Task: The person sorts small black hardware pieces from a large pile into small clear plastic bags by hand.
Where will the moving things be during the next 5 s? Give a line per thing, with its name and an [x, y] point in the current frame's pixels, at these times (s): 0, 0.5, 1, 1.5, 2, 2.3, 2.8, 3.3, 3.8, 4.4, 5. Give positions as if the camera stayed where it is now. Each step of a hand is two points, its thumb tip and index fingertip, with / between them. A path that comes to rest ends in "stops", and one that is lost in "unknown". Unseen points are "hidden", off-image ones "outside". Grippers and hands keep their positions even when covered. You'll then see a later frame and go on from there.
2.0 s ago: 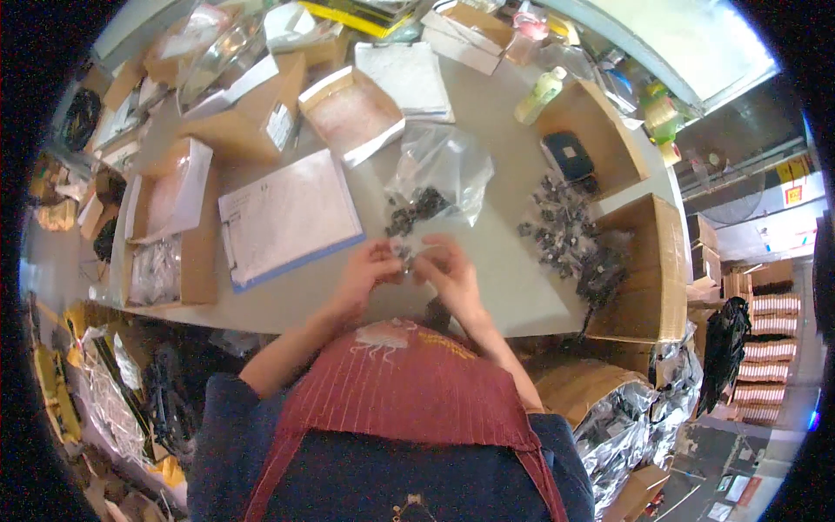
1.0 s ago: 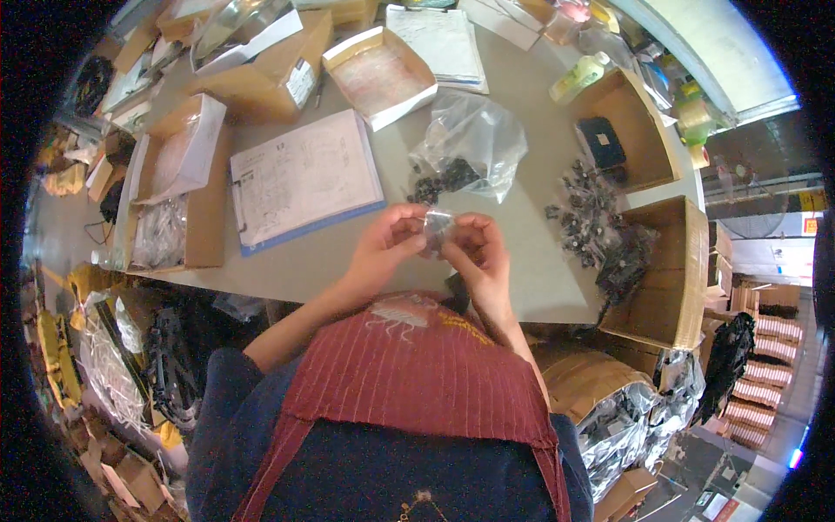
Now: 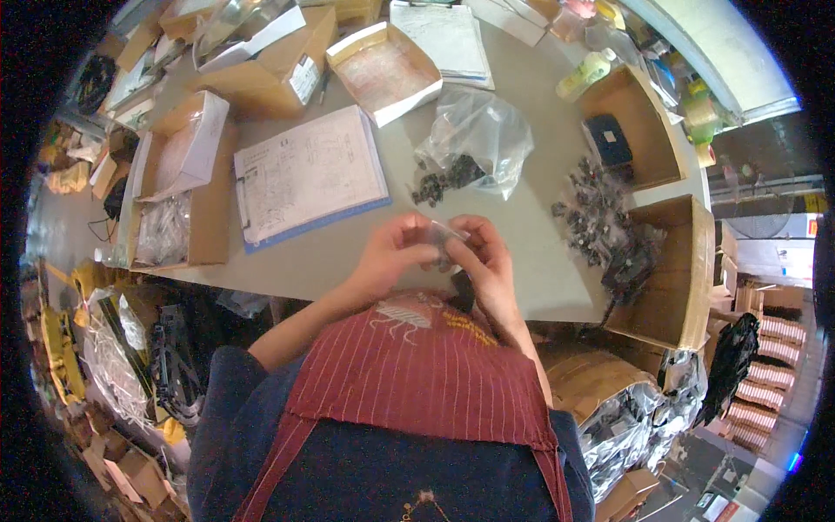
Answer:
small clear plastic bag: hidden hidden hidden [381, 77] [380, 79] [431, 161] [430, 214] [440, 226] [436, 233] [409, 239] [416, 249]
left hand: [433, 252]/[440, 232] [400, 109]/[399, 94] [405, 74]/[397, 86] [378, 69]/[381, 71] [378, 52]/[384, 86] [439, 133]/[433, 150] [426, 197]/[417, 195] [438, 225]/[430, 220] [434, 242]/[427, 225] [416, 246]/[405, 235] [430, 251]/[421, 247]
right hand: [452, 246]/[455, 226] [572, 238]/[575, 235] [519, 254]/[519, 241] [476, 201]/[473, 188] [463, 205]/[464, 187] [443, 170]/[449, 150] [442, 200]/[433, 206] [448, 237]/[444, 229] [453, 245]/[441, 229] [429, 238]/[413, 216] [477, 247]/[474, 215]

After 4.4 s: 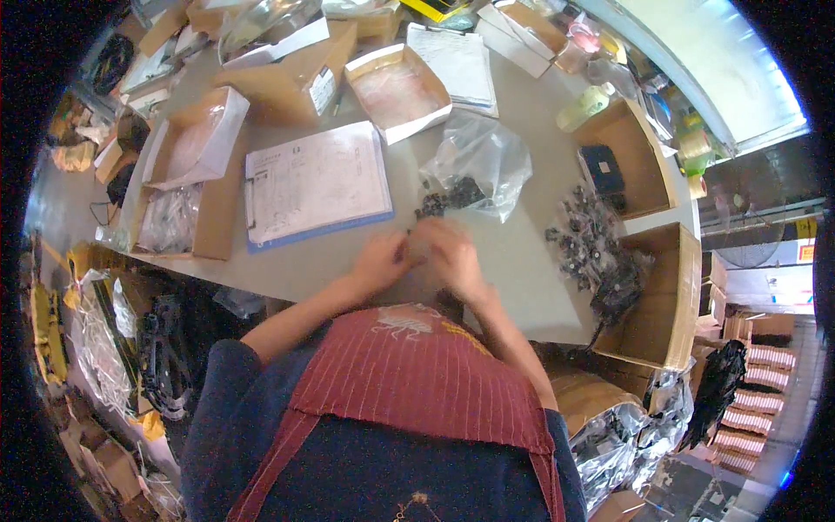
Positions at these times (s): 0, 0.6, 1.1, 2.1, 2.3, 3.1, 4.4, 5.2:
small clear plastic bag: [408, 254] [415, 264] [428, 264] [438, 266] [440, 264] [439, 261] [429, 264] [438, 244]
left hand: [415, 262]/[405, 250] [428, 268]/[420, 263] [438, 270]/[428, 263] [448, 276]/[433, 268] [447, 275]/[439, 264] [451, 273]/[436, 266] [425, 261]/[428, 254] [431, 230]/[433, 225]
right hand: [429, 254]/[415, 232] [474, 266]/[473, 236] [477, 257]/[476, 244] [468, 257]/[467, 247] [458, 264]/[457, 251] [452, 260]/[450, 245] [444, 266]/[446, 257] [444, 254]/[445, 255]

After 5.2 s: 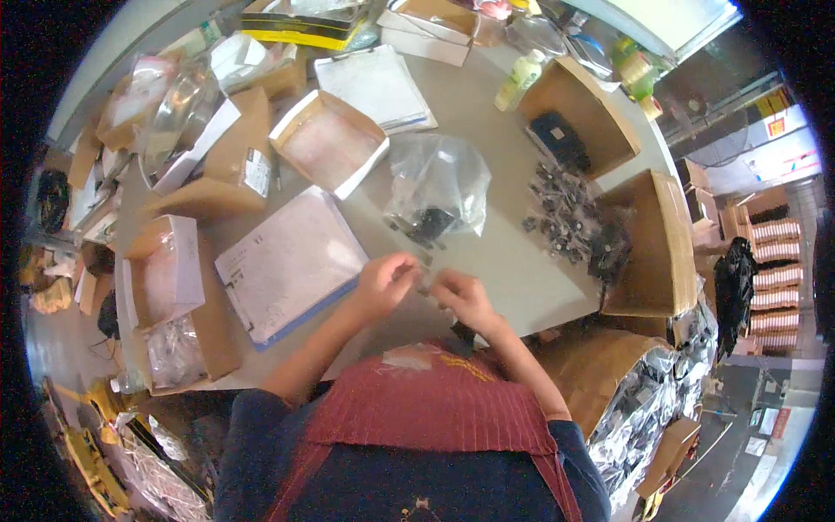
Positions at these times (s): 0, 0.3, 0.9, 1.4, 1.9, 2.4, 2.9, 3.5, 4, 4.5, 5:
small clear plastic bag: [425, 282] [528, 229] hidden hidden hidden hidden hidden hidden hidden hidden hidden
small clear plastic bag: hidden hidden [341, 136] [402, 263] [403, 303] [402, 302] [411, 300] [418, 300] [415, 303] [409, 301] [405, 303]
left hand: [413, 272]/[414, 265] [359, 150]/[353, 139] [341, 135]/[343, 131] [397, 277]/[391, 247] [402, 306]/[408, 299] [408, 301]/[404, 303] [420, 306]/[406, 304] [422, 309]/[420, 296] [422, 309]/[418, 298] [420, 309]/[412, 299] [411, 307]/[405, 295]
right hand: [435, 290]/[435, 288] [525, 252]/[515, 257] [478, 258]/[478, 246] [426, 270]/[427, 265] [449, 260]/[437, 240] [451, 274]/[437, 265] [450, 275]/[449, 266] [450, 273]/[442, 259] [438, 292]/[428, 283] [434, 265]/[426, 255] [420, 297]/[411, 289]

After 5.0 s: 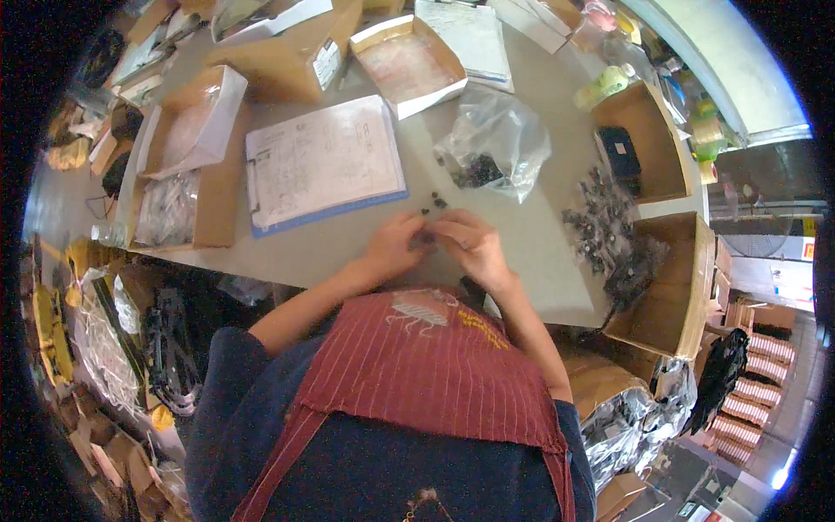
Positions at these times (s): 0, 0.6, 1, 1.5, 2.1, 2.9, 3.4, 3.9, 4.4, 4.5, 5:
small clear plastic bag: hidden hidden hidden hidden hidden [415, 73] [459, 161] [405, 251] [395, 251] [403, 262] [417, 241]
left hand: [428, 248]/[427, 233] [427, 249]/[424, 236] [431, 249]/[429, 236] [427, 240]/[427, 228] [428, 236]/[428, 233] [412, 78]/[413, 78] [444, 158]/[457, 156] [401, 249]/[407, 231] [398, 242]/[397, 242] [403, 242]/[397, 243] [426, 246]/[414, 241]
right hand: [444, 236]/[439, 224] [451, 218]/[449, 206] [454, 248]/[442, 234] [450, 243]/[450, 232] [444, 247]/[445, 239] [518, 248]/[513, 246] [477, 190]/[476, 176] [441, 218]/[428, 191] [447, 228]/[436, 198] [456, 241]/[446, 211] [474, 230]/[477, 203]

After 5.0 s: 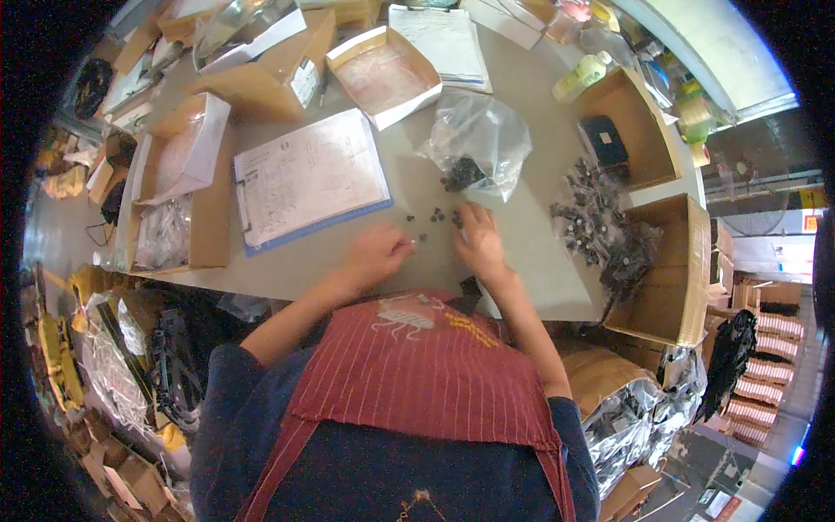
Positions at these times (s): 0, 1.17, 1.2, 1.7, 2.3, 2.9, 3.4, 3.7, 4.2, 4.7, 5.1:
small clear plastic bag: [406, 247] [409, 246] [409, 248] [412, 246] [413, 247] [402, 248] [397, 247] [398, 248] [411, 245] [416, 242] [438, 236]
left hand: [415, 251]/[402, 247] [419, 260]/[419, 247] [418, 259]/[418, 247] [420, 256]/[420, 241] [419, 257]/[419, 240] [411, 258]/[409, 246] [406, 257]/[405, 243] [405, 257]/[402, 241] [406, 243]/[405, 235] [412, 243]/[414, 238] [428, 227]/[430, 220]
right hand: [462, 232]/[462, 205] [455, 224]/[450, 212] [452, 225]/[448, 213] [436, 232]/[438, 218] [430, 244]/[426, 235] [422, 223]/[414, 216] [424, 229]/[418, 223] [418, 247]/[410, 237] [427, 244]/[428, 237] [424, 249]/[426, 240] [448, 244]/[449, 235]

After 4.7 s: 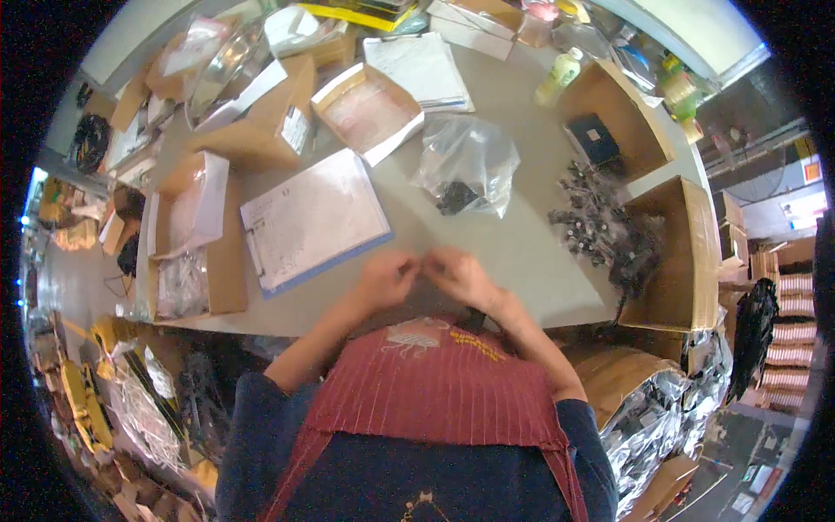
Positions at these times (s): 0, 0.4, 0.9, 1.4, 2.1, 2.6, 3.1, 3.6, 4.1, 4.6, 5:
small clear plastic bag: [421, 269] [440, 260] [525, 229] hidden hidden hidden hidden hidden hidden hidden hidden
small clear plastic bag: hidden hidden hidden hidden [415, 254] [418, 265] [417, 275] [424, 267] [440, 270] [442, 274] [446, 274]
left hand: [417, 271]/[419, 265] [430, 253]/[431, 246] [419, 137]/[417, 130] [369, 113]/[367, 112] [416, 260]/[420, 235] [416, 261]/[417, 258] [417, 260]/[410, 263] [429, 269]/[421, 267] [444, 275]/[438, 267] [446, 283]/[446, 270] [448, 284]/[450, 272]
right hand: [430, 275]/[431, 266] [451, 267]/[451, 258] [536, 241]/[531, 242] [497, 259]/[495, 252] [437, 256]/[429, 242] [449, 236]/[442, 210] [477, 264]/[471, 240] [499, 263]/[484, 246] [490, 270]/[486, 260] [479, 267]/[475, 256] [482, 270]/[484, 263]

